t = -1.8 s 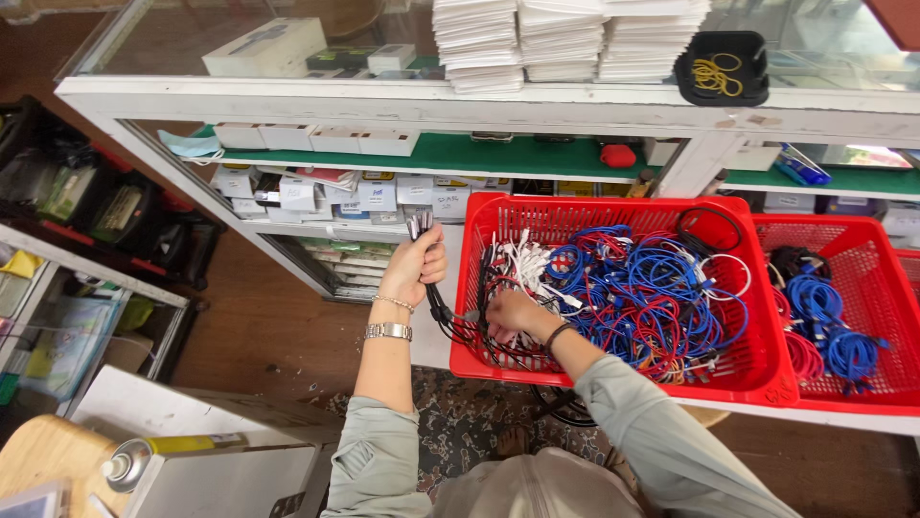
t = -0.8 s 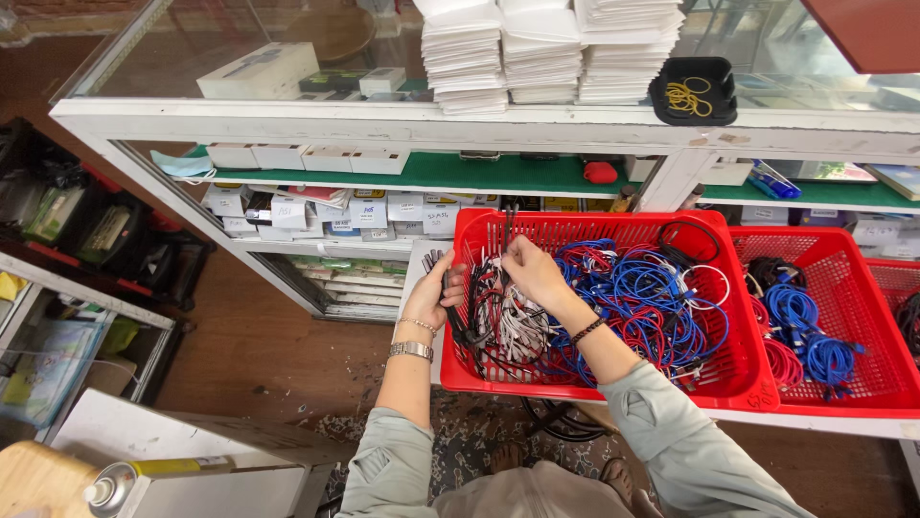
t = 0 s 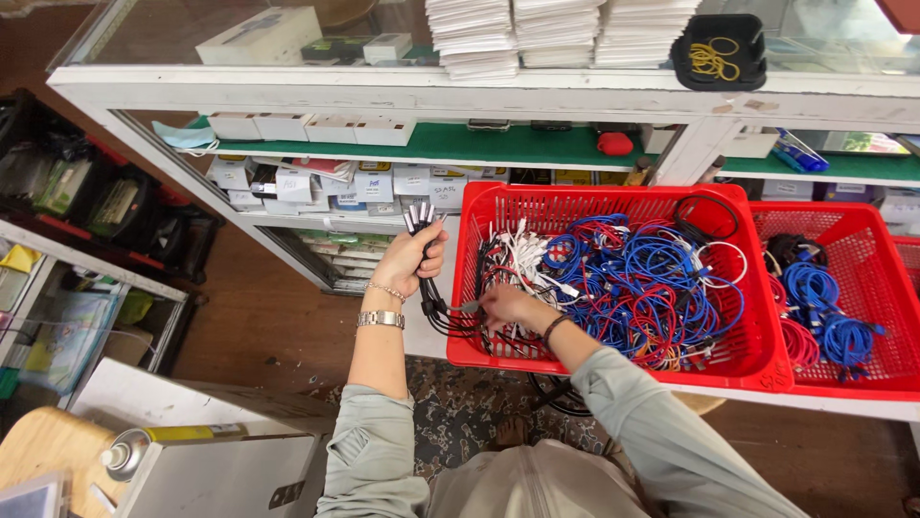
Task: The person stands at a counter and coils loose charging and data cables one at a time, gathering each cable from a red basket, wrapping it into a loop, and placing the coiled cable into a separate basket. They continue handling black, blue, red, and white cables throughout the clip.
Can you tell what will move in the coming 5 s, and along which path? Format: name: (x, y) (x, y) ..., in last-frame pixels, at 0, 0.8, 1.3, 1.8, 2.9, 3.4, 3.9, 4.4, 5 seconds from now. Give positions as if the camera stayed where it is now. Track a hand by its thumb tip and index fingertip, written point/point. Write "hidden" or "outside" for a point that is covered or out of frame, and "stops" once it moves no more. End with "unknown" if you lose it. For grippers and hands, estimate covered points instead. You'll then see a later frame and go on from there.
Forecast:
bundle of black cables: (433, 301) (447, 296) (477, 282) (432, 308) (479, 280) (510, 266) (528, 290) (538, 284) (578, 248)
left hand: (438, 221)/(441, 239) (439, 216)/(445, 233) (477, 213)/(479, 229) (443, 232)/(443, 247) (466, 205)/(484, 216) (530, 232)/(540, 247) (561, 259)/(562, 276) (587, 278)/(566, 280) (605, 249)/(600, 226)
right hand: (477, 307)/(471, 306) (505, 258)/(504, 260) (489, 291)/(490, 279) (476, 306)/(469, 309) (497, 294)/(499, 277) (564, 217)/(549, 207) (558, 184)/(531, 184) (552, 207)/(525, 213) (565, 231)/(569, 216)

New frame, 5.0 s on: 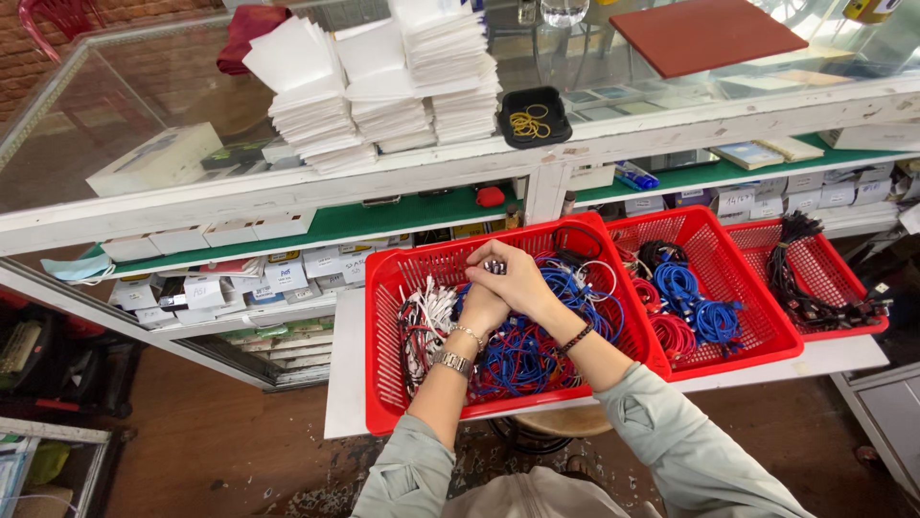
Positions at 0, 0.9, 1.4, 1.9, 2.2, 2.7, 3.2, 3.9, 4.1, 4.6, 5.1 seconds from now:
bundle of black cables: (490, 288) (539, 285) (528, 267) (504, 268) (497, 259) (521, 260) (531, 265) (519, 242) (509, 243) (549, 249) (566, 249)
yellow rubber band: hidden hidden hidden hidden (525, 136) (533, 236) (549, 227) (538, 240) (535, 248) (562, 241) (576, 231)
left hand: (516, 282)/(506, 264) (549, 269)/(559, 267) (533, 261)/(535, 277) (506, 243)/(512, 258) (495, 234)/(503, 246) (527, 235)/(531, 252) (540, 249)/(539, 267) (529, 232)/(516, 231) (517, 233)/(510, 243) (545, 251)/(551, 259) (564, 259)/(556, 254)
right hand: (471, 276)/(473, 261) (514, 243)/(516, 234) (519, 209)/(518, 204) (523, 145)/(531, 143) (530, 140)/(531, 143) (548, 236)/(538, 242) (579, 224)/(559, 215) (547, 249)/(551, 235) (543, 275)/(555, 286) (576, 238)/(560, 216) (562, 245)/(575, 204)

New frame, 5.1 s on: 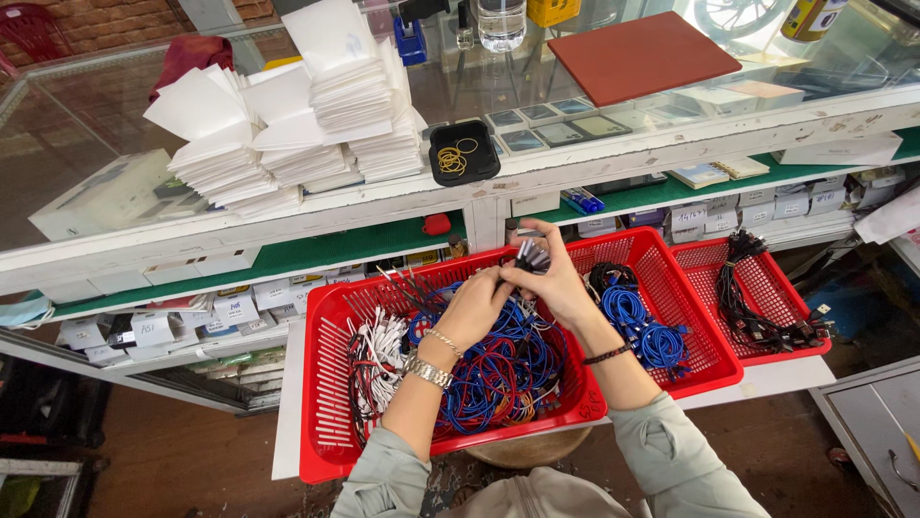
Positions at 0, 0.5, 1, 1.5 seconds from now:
bundle of black cables: (515, 276) (479, 282) (495, 278) (504, 299)
yellow rubber band: (523, 259) (502, 274) (502, 267) (510, 293)
left hand: (513, 287)/(508, 280) (478, 273)/(479, 261) (492, 278)/(494, 276) (503, 311)/(500, 293)
right hand: (508, 274)/(523, 230) (534, 269)/(538, 303) (522, 262)/(511, 233) (518, 281)/(505, 267)

